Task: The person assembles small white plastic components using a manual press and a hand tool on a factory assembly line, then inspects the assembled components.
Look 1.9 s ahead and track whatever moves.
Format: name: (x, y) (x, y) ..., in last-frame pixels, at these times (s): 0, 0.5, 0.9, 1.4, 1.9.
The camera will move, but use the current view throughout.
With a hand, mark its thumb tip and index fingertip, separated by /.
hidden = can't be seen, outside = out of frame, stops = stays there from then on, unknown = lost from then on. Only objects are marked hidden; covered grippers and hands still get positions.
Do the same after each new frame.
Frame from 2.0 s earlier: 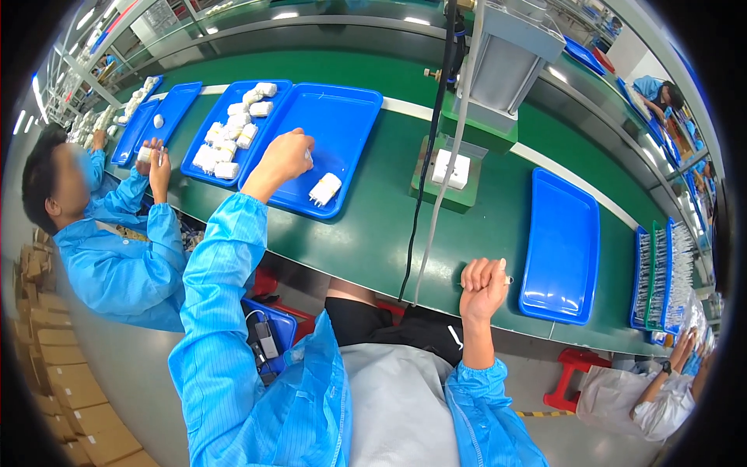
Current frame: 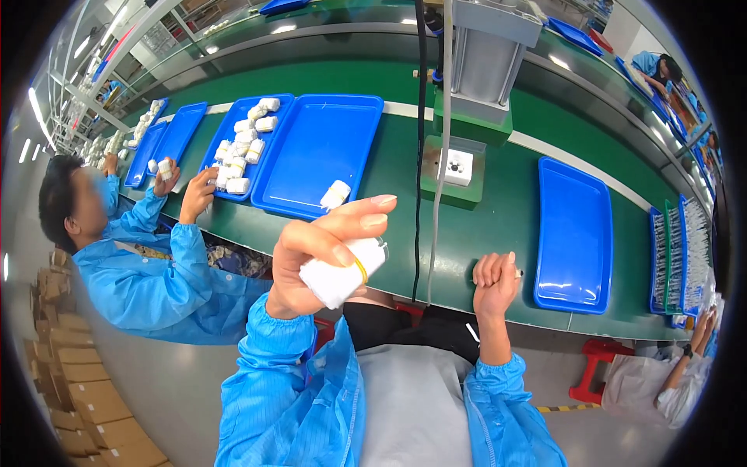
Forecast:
white plastic charger with yellow band: (343, 271) (380, 283) (402, 271) (426, 288) (429, 283)
small metal-tipped hand tool: (495, 276) (494, 274) (495, 291) (461, 298) (457, 291)
left hand: (366, 294)/(339, 253) (393, 280)/(402, 277) (403, 266)/(418, 252) (422, 282)/(446, 267) (420, 279)/(444, 266)
right hand: (515, 253)/(497, 280) (515, 253)/(497, 279) (589, 295)/(543, 321) (581, 331)/(521, 342) (562, 356)/(507, 344)

